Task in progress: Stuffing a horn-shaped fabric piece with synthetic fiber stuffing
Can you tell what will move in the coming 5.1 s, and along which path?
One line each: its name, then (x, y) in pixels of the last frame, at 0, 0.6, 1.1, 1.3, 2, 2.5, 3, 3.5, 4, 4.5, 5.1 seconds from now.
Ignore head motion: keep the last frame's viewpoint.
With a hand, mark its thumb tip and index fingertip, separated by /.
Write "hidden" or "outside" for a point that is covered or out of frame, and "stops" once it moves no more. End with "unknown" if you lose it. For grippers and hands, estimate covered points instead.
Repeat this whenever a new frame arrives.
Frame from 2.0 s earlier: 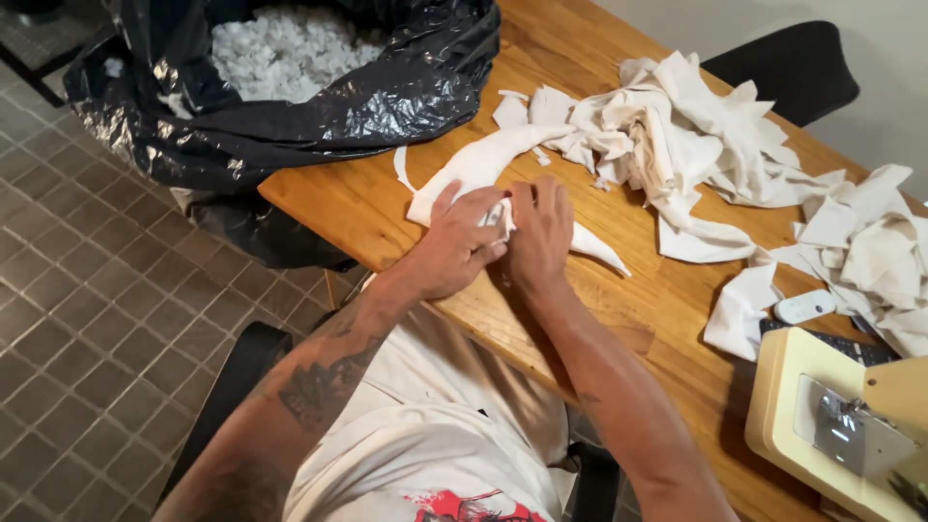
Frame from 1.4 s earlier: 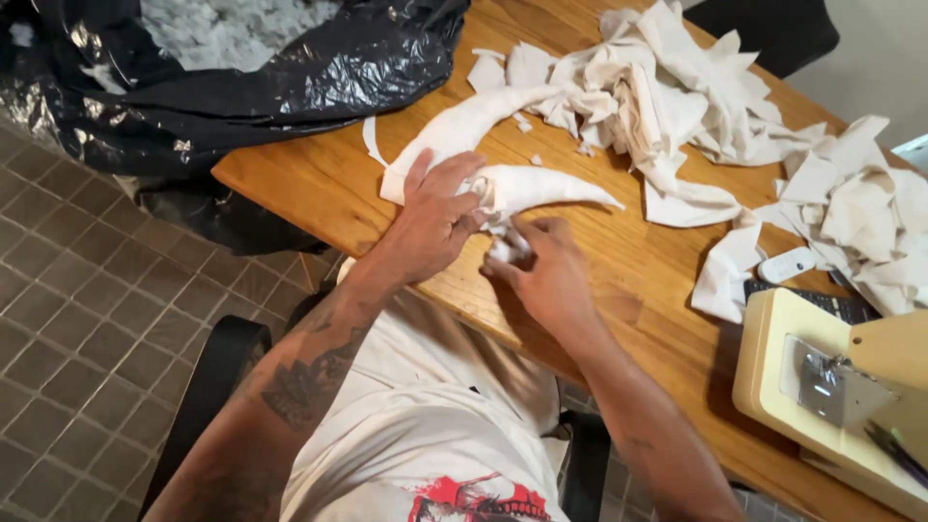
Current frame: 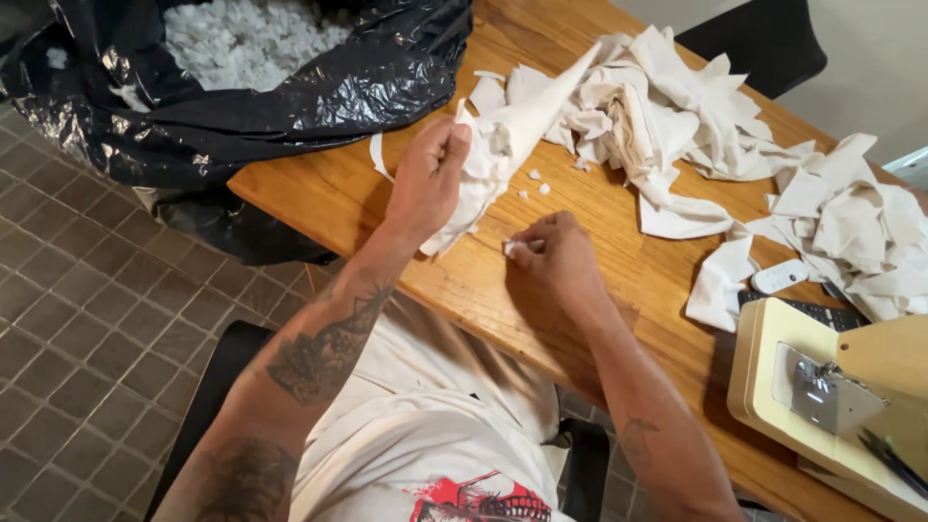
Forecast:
white two-pronged horn-shaped fabric piece: (490, 157) (487, 162) (475, 152) (477, 148) (544, 214) (541, 218) (541, 218) (543, 213) (558, 199) (544, 195) (540, 200)
small tuft of white fiber stuffing: (513, 249) (497, 138) hidden hidden hidden hidden hidden hidden hidden hidden hidden
left hand: (464, 128)/(462, 157) (464, 129)/(480, 133) (455, 159)/(472, 170) (458, 166)/(472, 175) (499, 267)/(490, 257) (471, 231)/(471, 222) (471, 215)/(474, 209) (510, 237)/(507, 216) (516, 221)/(515, 210) (515, 227)/(511, 212) (506, 246)/(502, 235)
right hand: (513, 253)/(515, 243) (510, 145)/(512, 135) (476, 158)/(492, 147) (480, 156)/(499, 131) (508, 233)/(521, 212) (519, 253)/(535, 223) (539, 238)/(540, 228) (546, 238)/(538, 230) (524, 229)/(523, 221) (519, 225)/(532, 184) (520, 244)/(524, 205)

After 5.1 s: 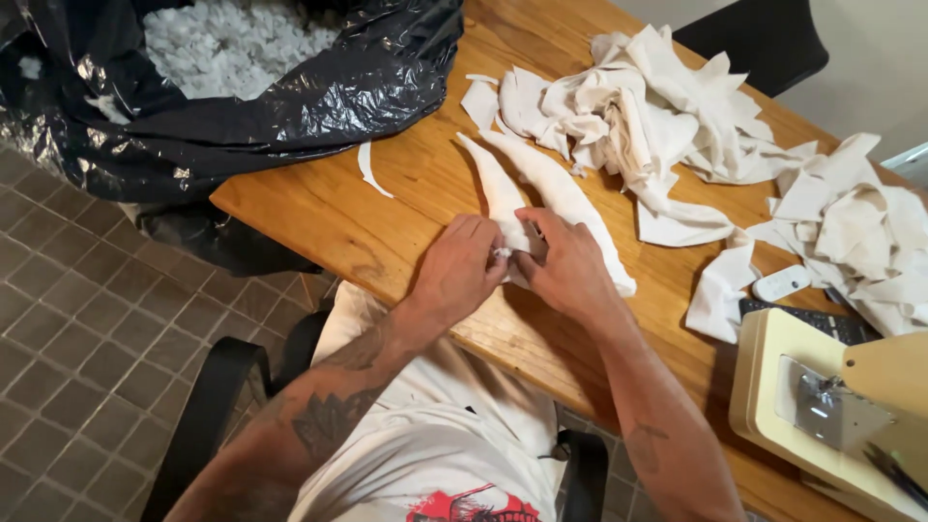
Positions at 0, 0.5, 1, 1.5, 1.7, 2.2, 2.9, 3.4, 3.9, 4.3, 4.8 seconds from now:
white two-pronged horn-shaped fabric piece: (536, 210) (528, 215) (526, 208) (519, 208) (527, 202) (512, 207) (510, 207) (512, 204) (514, 197) (518, 195) (519, 187)
left hand: (502, 258)/(497, 246) (500, 262)/(492, 254) (496, 260)/(486, 255) (496, 258)/(483, 256) (503, 256)/(490, 252) (484, 146)/(486, 203) (411, 139)/(490, 171) (487, 164)/(502, 195) (502, 197)/(495, 184) (495, 180)/(490, 171) (490, 165)/(489, 165)
right hand: (516, 255)/(520, 215) (513, 254)/(517, 216) (509, 242)/(522, 216) (526, 230)/(521, 188) (512, 236)/(525, 196) (507, 236)/(511, 222) (503, 239)/(508, 222) (503, 232)/(519, 235) (502, 239)/(516, 230) (517, 235)/(522, 197) (503, 239)/(516, 193)

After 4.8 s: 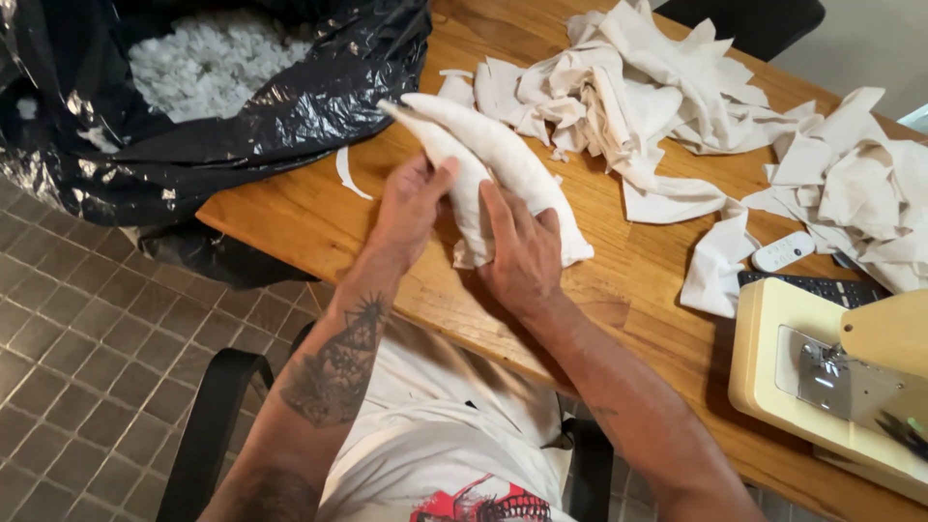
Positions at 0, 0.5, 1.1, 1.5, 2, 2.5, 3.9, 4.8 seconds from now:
white two-pronged horn-shaped fabric piece: (489, 177) (484, 177) (487, 189) (483, 200) (485, 198) (484, 196) (481, 196) (489, 196)
left hand: (461, 158)/(461, 158) (425, 134)/(426, 144) (465, 183)/(462, 171) (475, 199)/(469, 177) (471, 199)/(465, 177) (488, 221)/(487, 190) (465, 192)/(468, 174) (453, 179)/(431, 164)
right hand: (477, 229)/(481, 182) (476, 229)/(478, 185) (479, 233)/(492, 188) (478, 241)/(492, 198) (488, 241)/(485, 198) (492, 226)/(503, 205) (482, 230)/(492, 208) (493, 236)/(488, 195)

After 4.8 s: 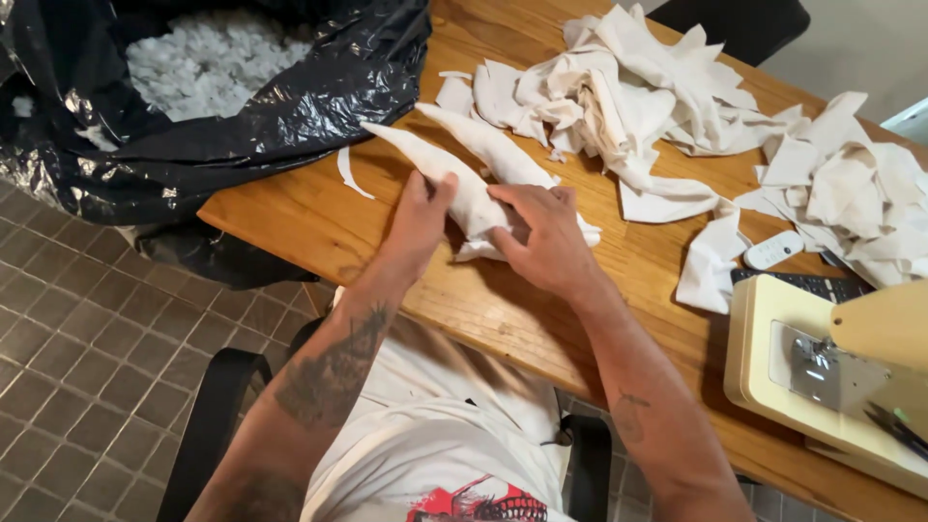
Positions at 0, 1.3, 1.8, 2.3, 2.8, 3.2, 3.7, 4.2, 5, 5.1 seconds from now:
white two-pronged horn-shaped fabric piece: (487, 191) (493, 191) (496, 191) (485, 240) (484, 258) (444, 241) (352, 160) (509, 168) (523, 179) (524, 177)
left hand: (451, 174)/(429, 160) (486, 225)/(498, 208) (495, 258)/(502, 219) (480, 266)/(488, 247) (459, 293)/(482, 275) (393, 285)/(431, 254) (371, 214)/(394, 188) (515, 205)/(514, 179) (538, 226)/(540, 204) (541, 216)/(537, 209)
right hand: (491, 230)/(487, 190) (496, 258)/(501, 257) (491, 270)/(492, 262) (571, 175)/(577, 145) (452, 178)/(478, 117) (470, 229)/(464, 204) (403, 224)/(388, 196) (521, 269)/(516, 257) (518, 257)/(560, 239) (521, 248)/(557, 239)

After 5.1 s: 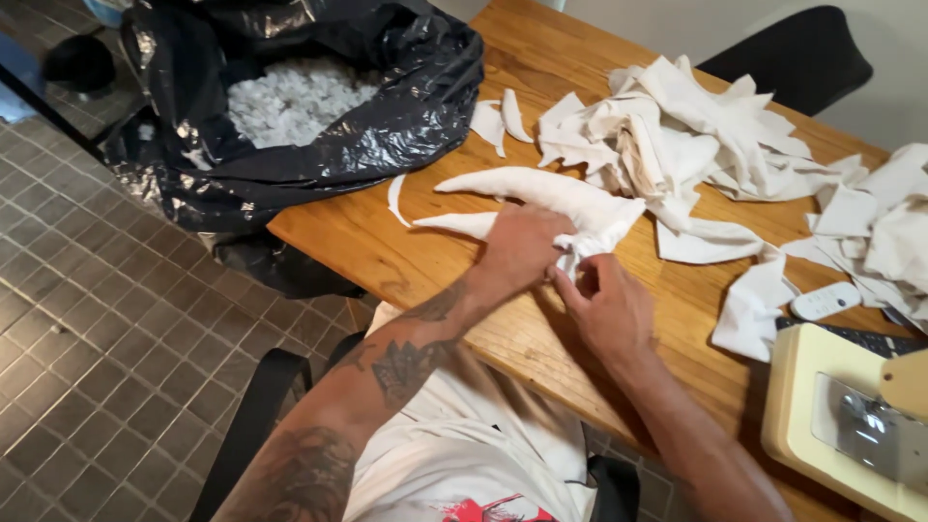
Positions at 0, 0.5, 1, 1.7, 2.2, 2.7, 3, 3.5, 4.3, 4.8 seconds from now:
white two-pronged horn-shaped fabric piece: (558, 209) (561, 211) (578, 212) (567, 218) (534, 206) (532, 205) (531, 204) (529, 203) (530, 205) (537, 205)
left hand: (574, 247)/(570, 240) (563, 242)/(571, 214) (569, 254)/(577, 230) (569, 263)/(568, 231) (536, 244)/(539, 214) (529, 248)/(499, 247) (527, 246)/(508, 250) (527, 247)/(512, 252) (535, 251)/(520, 254) (543, 252)/(525, 258)
right hand: (551, 275)/(587, 270) (571, 264)/(577, 270) (581, 268)/(582, 275) (579, 273)/(582, 282) (631, 287)/(635, 274) (545, 305)/(550, 298) (551, 317)/(548, 307) (534, 256)/(531, 250) (538, 252)/(571, 228) (540, 269)/(549, 264)

